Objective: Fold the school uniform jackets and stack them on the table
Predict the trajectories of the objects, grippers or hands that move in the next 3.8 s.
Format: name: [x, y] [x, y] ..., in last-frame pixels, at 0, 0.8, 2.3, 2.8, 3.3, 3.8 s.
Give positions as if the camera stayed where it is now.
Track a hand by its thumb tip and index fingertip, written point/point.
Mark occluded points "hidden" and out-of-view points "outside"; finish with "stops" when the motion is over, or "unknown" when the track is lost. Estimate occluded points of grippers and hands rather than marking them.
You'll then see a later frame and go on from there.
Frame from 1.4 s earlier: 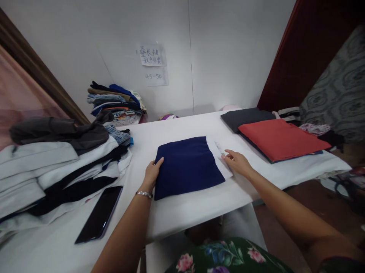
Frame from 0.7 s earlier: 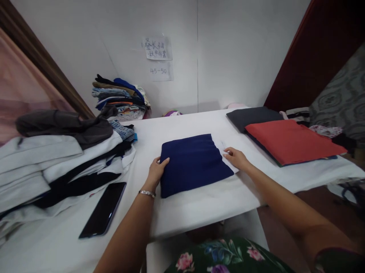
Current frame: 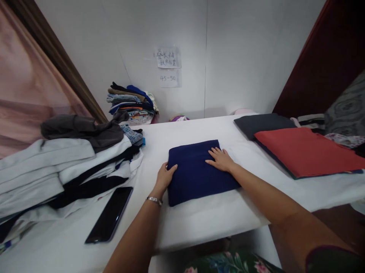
left hand: [177, 165]/[172, 162] [175, 164]/[170, 162] [179, 194]/[185, 183] [177, 199]/[186, 186] [176, 198]/[187, 185] [192, 202]/[193, 184]
right hand: [206, 160]/[208, 151] [206, 148]/[207, 142] [242, 179]/[231, 172] [243, 186]/[231, 177] [241, 174]/[231, 171] [235, 186]/[226, 173]

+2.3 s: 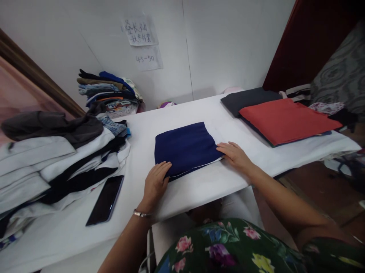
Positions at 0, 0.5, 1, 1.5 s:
left hand: [167, 175]/[172, 164] [166, 180]/[173, 167] [164, 179]/[174, 167] [180, 180]/[179, 164]
right hand: [224, 153]/[214, 149] [226, 160]/[215, 154] [224, 150]/[214, 149] [218, 161]/[210, 150]

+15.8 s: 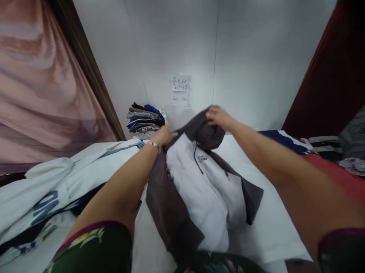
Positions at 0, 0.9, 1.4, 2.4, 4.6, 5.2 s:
light grey hooded jacket with dark sleeves: [200, 186] [200, 184] [209, 195] [206, 197] [213, 149] [210, 178]
left hand: [178, 136]/[173, 128] [203, 221]/[206, 198] unknown
right hand: [211, 107]/[209, 113] [250, 186]/[248, 180] [279, 170]/[277, 167] [216, 158]/[217, 156] [249, 75]/[255, 61] [239, 181]/[235, 178]

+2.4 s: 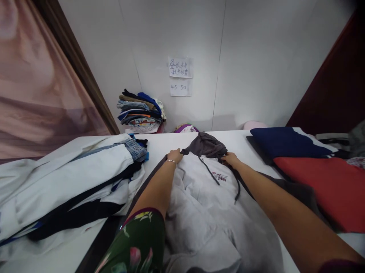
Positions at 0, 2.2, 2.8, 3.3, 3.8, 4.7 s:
light grey hooded jacket with dark sleeves: [208, 205] [224, 156] [214, 186] [215, 186] [215, 188] [209, 194]
left hand: [183, 154]/[181, 151] [184, 87]/[175, 41] [182, 200]/[182, 192] [178, 241]/[178, 224] [171, 233]/[182, 213] [201, 253]/[207, 233]
right hand: [220, 158]/[221, 155] [295, 40]/[306, 14] [251, 192]/[244, 186] [280, 230]/[277, 212] [268, 215]/[264, 194] [296, 212]/[298, 199]

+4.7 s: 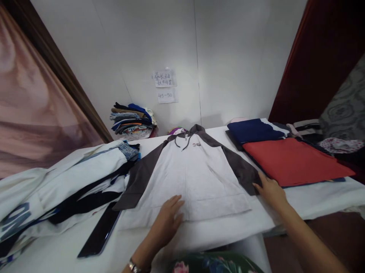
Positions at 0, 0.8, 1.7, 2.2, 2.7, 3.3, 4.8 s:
light grey hooded jacket with dark sleeves: [188, 177] [188, 176] [184, 172] [179, 178] [181, 173] [180, 176] [172, 178]
left hand: [179, 215]/[185, 203] [217, 174]/[212, 160] [153, 120]/[161, 120] [185, 152]/[185, 155] unknown
right hand: [255, 181]/[258, 173] [221, 145]/[216, 132] [215, 212]/[206, 195] [215, 219]/[207, 204] [216, 210]/[209, 207] [196, 217]/[192, 213] [208, 184]/[209, 173]

